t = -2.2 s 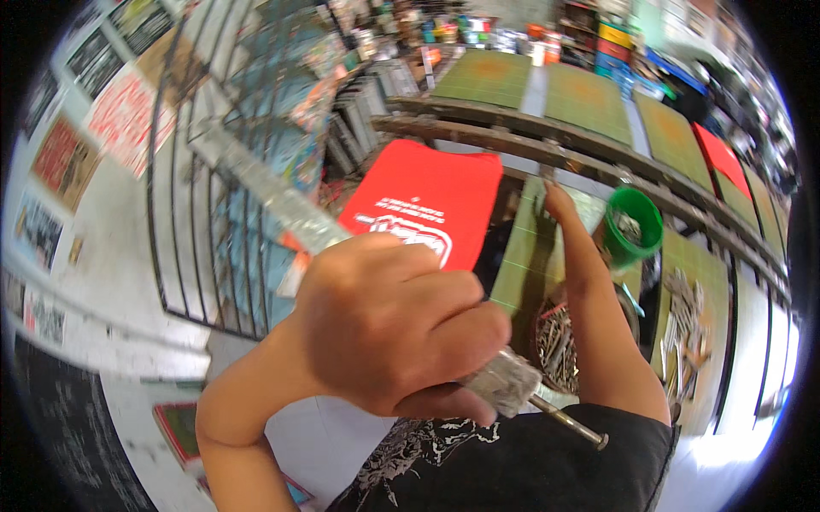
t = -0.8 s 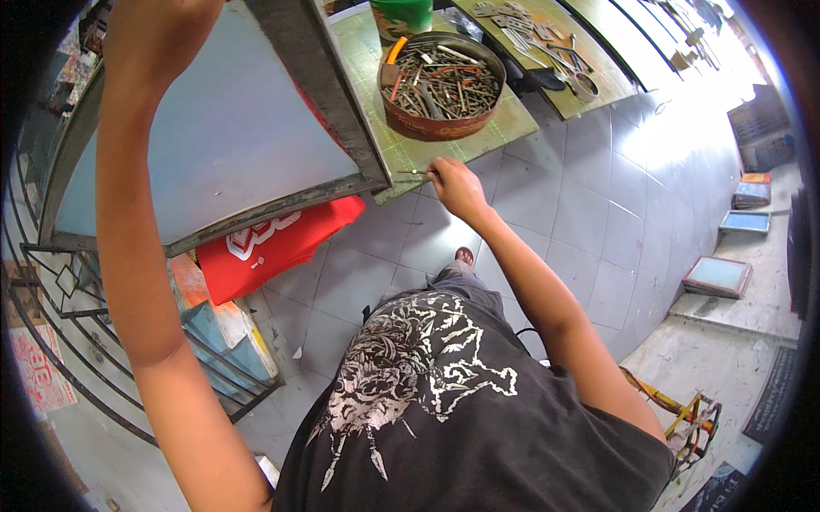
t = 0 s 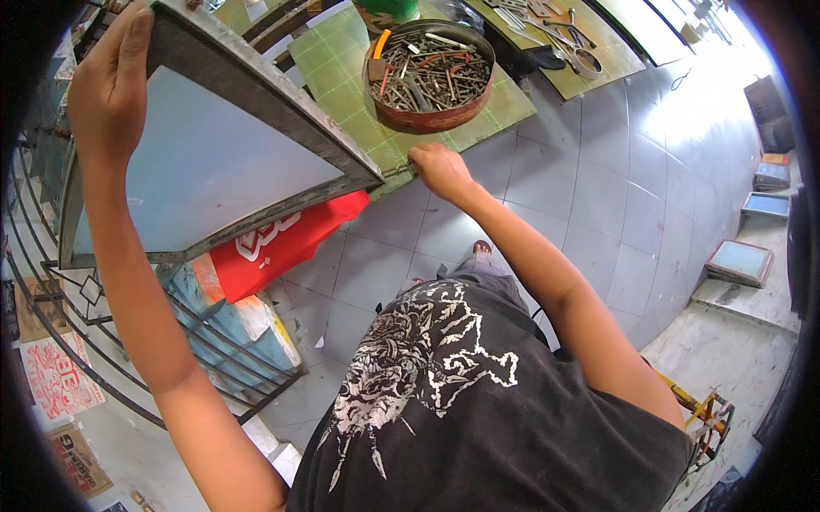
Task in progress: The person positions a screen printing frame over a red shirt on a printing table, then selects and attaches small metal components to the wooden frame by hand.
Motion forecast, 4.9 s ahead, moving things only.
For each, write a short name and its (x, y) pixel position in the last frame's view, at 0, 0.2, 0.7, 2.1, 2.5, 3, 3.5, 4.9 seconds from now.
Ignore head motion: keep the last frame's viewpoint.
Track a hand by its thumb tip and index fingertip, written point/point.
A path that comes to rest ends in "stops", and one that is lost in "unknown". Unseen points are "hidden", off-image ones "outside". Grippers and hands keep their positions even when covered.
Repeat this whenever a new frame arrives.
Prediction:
screen printing frame: (215, 164) (222, 159) (225, 166) (224, 161) (226, 156) (219, 152) stops
left hand: (142, 27)/(138, 9) (133, 35)/(135, 11) (108, 52)/(113, 31) (129, 42)/(135, 20) (133, 39)/(141, 17) (133, 38)/(140, 14) (138, 36)/(147, 8) (137, 36)/(151, 9)
right hand: (421, 164)/(419, 162) (420, 165)/(419, 163) (409, 170)/(409, 168) (405, 160)/(411, 159) (414, 160)/(421, 164) stops

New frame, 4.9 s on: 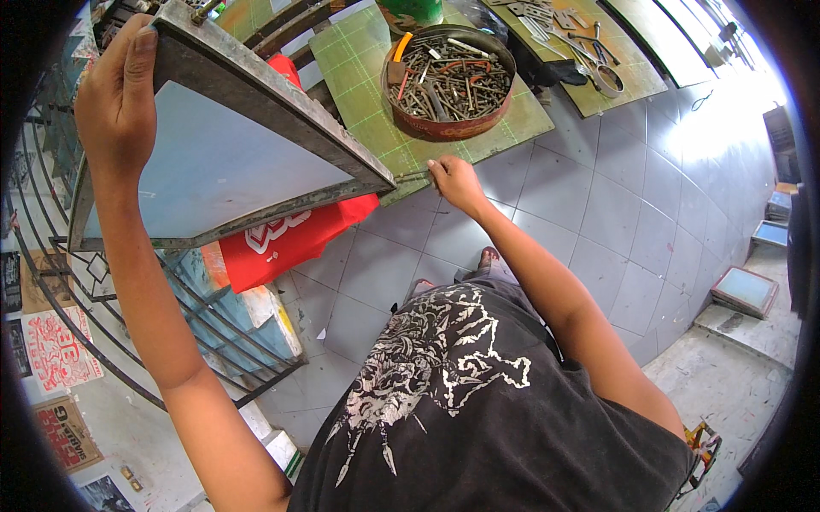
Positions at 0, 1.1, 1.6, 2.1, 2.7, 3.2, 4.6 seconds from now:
screen printing frame: (228, 154) (241, 171) (218, 190) (207, 194) (207, 199) (217, 198) (223, 194)
left hand: (146, 42)/(162, 11) (108, 66)/(118, 35) (55, 118)/(67, 109) (45, 133)/(63, 109) (35, 153)/(61, 131) (33, 165)/(56, 131) (33, 168)/(66, 130)
right hand: (429, 161)/(437, 177) (424, 164)/(430, 171) (420, 172)/(424, 177) (416, 171)/(423, 178) stops

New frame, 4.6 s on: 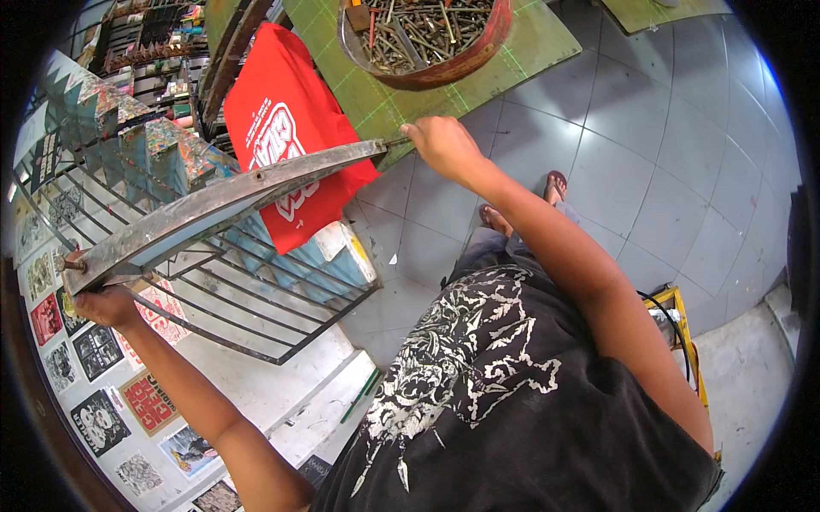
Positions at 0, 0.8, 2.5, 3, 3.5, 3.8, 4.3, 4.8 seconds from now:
right hand: (405, 133)/(422, 138) (408, 128)/(424, 143) (416, 115)/(431, 131) (414, 111)/(427, 121) (410, 115)/(433, 124) stops

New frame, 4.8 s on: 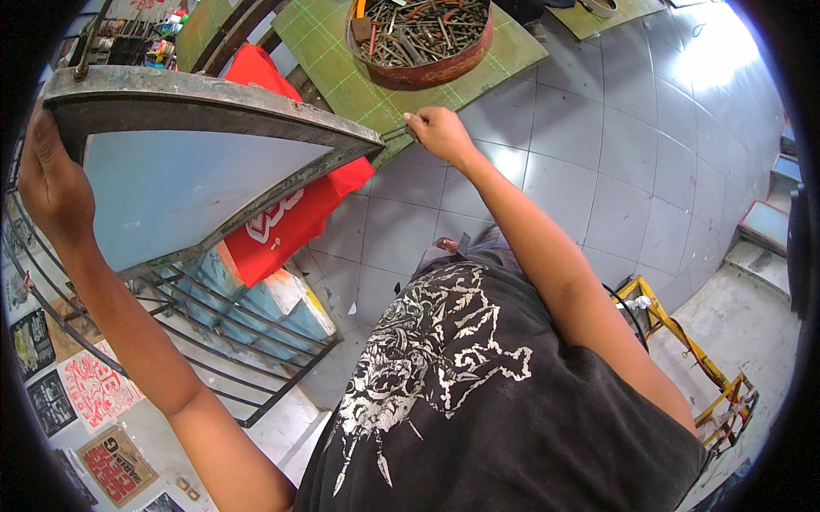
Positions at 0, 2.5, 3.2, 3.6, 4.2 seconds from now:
screen printing frame: (199, 180) (114, 287) (252, 172) stops
right hand: (406, 118)/(419, 130) (215, 195)/(218, 182) (354, 148)/(375, 147) (352, 147)/(375, 144) (353, 142)/(380, 136)

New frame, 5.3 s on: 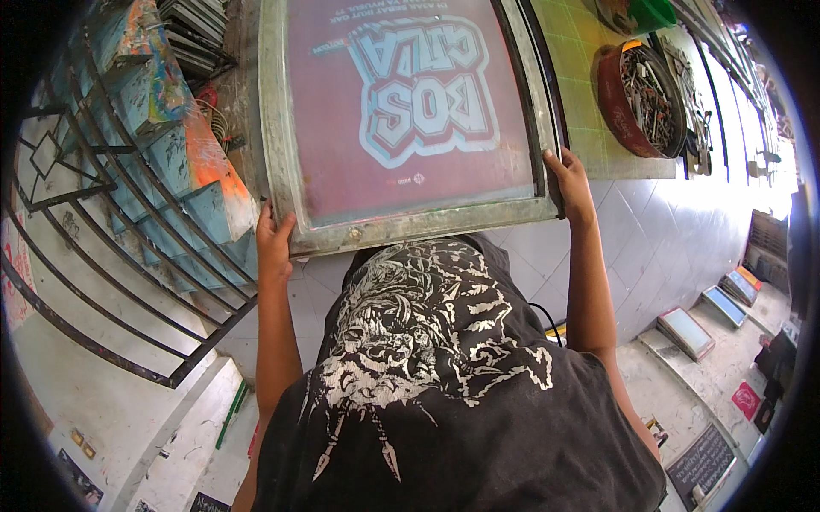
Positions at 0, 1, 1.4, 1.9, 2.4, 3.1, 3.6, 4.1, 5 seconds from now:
right hand: (546, 152)/(540, 152) (547, 152)/(541, 154) (547, 151)/(541, 153) (546, 150)/(541, 154) (547, 149)/(541, 151) (547, 150)/(541, 151) (548, 137)/(540, 138) (549, 141)/(541, 140) (550, 133)/(542, 139)

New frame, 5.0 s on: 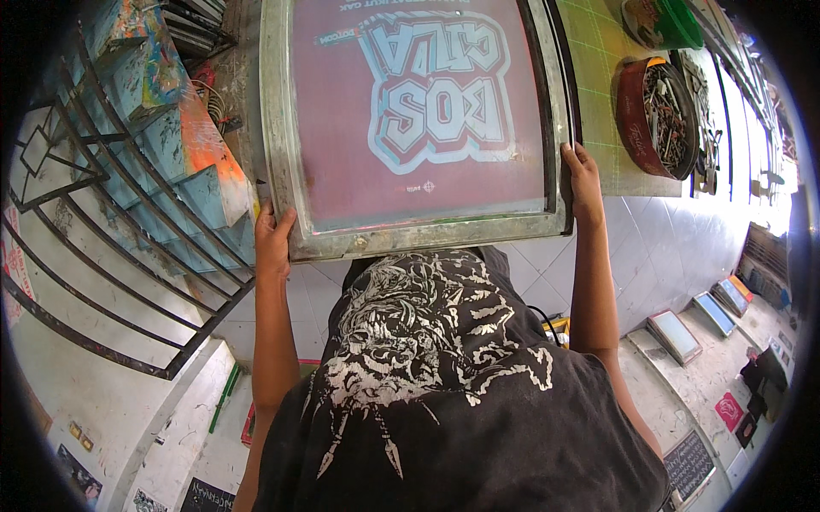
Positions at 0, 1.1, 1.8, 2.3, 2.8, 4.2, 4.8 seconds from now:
screen printing frame: (413, 95) (414, 94) (410, 54) (407, 50) (413, 51) (408, 52) (405, 60)
left hand: (292, 208)/(287, 192) (291, 209)/(285, 193) (285, 172)/(269, 167) (282, 176)/(274, 173) outside outside outside
right hand: (565, 144)/(555, 148) (561, 148)/(555, 148) outside outside outside (526, 229)/(551, 211) (515, 222)/(546, 203)

